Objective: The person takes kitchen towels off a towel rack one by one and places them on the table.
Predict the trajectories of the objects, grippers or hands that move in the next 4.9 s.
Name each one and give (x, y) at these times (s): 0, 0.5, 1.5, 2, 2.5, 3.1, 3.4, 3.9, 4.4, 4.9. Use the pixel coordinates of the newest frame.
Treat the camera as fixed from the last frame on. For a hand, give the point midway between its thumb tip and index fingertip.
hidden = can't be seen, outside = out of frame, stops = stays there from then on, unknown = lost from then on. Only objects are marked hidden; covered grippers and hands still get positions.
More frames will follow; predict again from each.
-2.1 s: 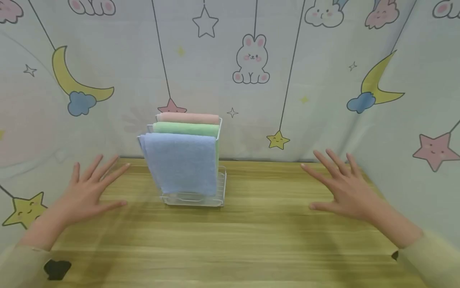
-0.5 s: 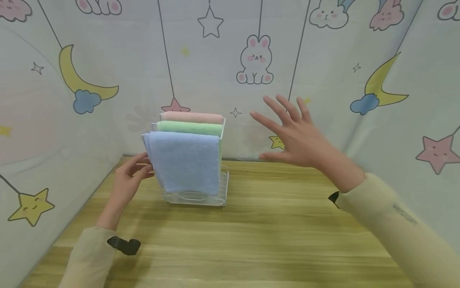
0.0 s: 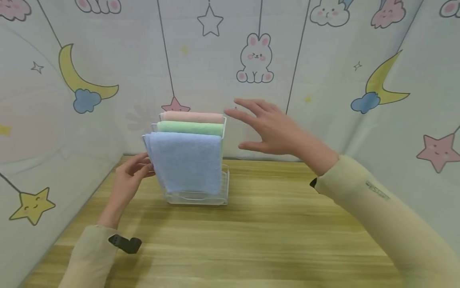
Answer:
blue towel: (186, 162) (186, 162) (186, 162) (187, 162) (188, 162) (187, 162) (186, 160) (185, 128) (205, 107) (258, 127)
right hand: (229, 130) (198, 132) (178, 139) (178, 136) (178, 136) (179, 134) (178, 130) (181, 93) (206, 61) (257, 89)

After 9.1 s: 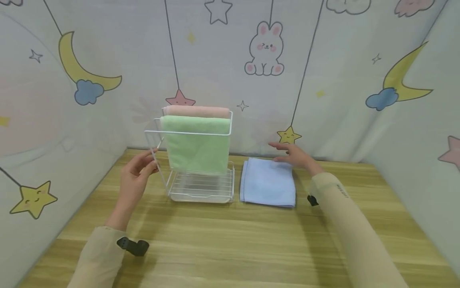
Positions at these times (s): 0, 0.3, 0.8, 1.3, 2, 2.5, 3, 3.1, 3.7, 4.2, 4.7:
right hand: (267, 151) (269, 145) (264, 125) (246, 108) (206, 110) (195, 123) stops

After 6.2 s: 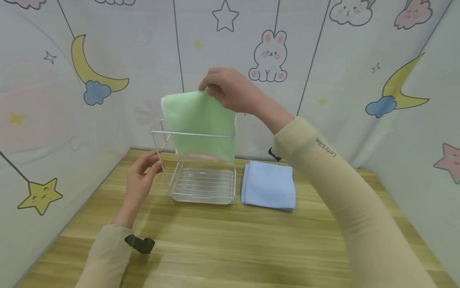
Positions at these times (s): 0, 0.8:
green towel: (202, 125) (223, 80)
right hand: (202, 92) (231, 31)

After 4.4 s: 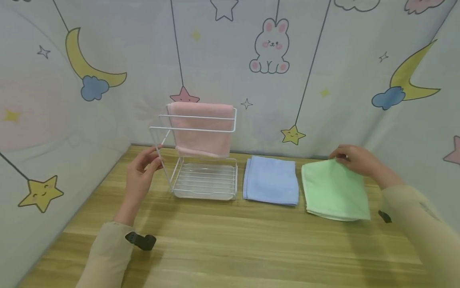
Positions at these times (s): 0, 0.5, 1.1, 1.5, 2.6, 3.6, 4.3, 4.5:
green towel: (335, 190) (330, 184) (331, 186) (331, 186) (344, 187) stops
right hand: (328, 159) (323, 157) (324, 165) (322, 168) (321, 166) (276, 119) (223, 97) (214, 99)

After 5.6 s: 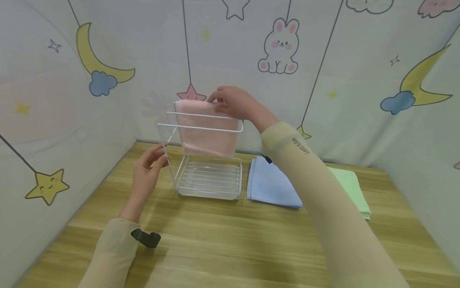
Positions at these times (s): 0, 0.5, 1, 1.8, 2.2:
pink towel: (208, 128) (208, 128) (208, 128) (209, 124) (218, 102)
right hand: (208, 107) (208, 106) (208, 106) (207, 97) (214, 69)

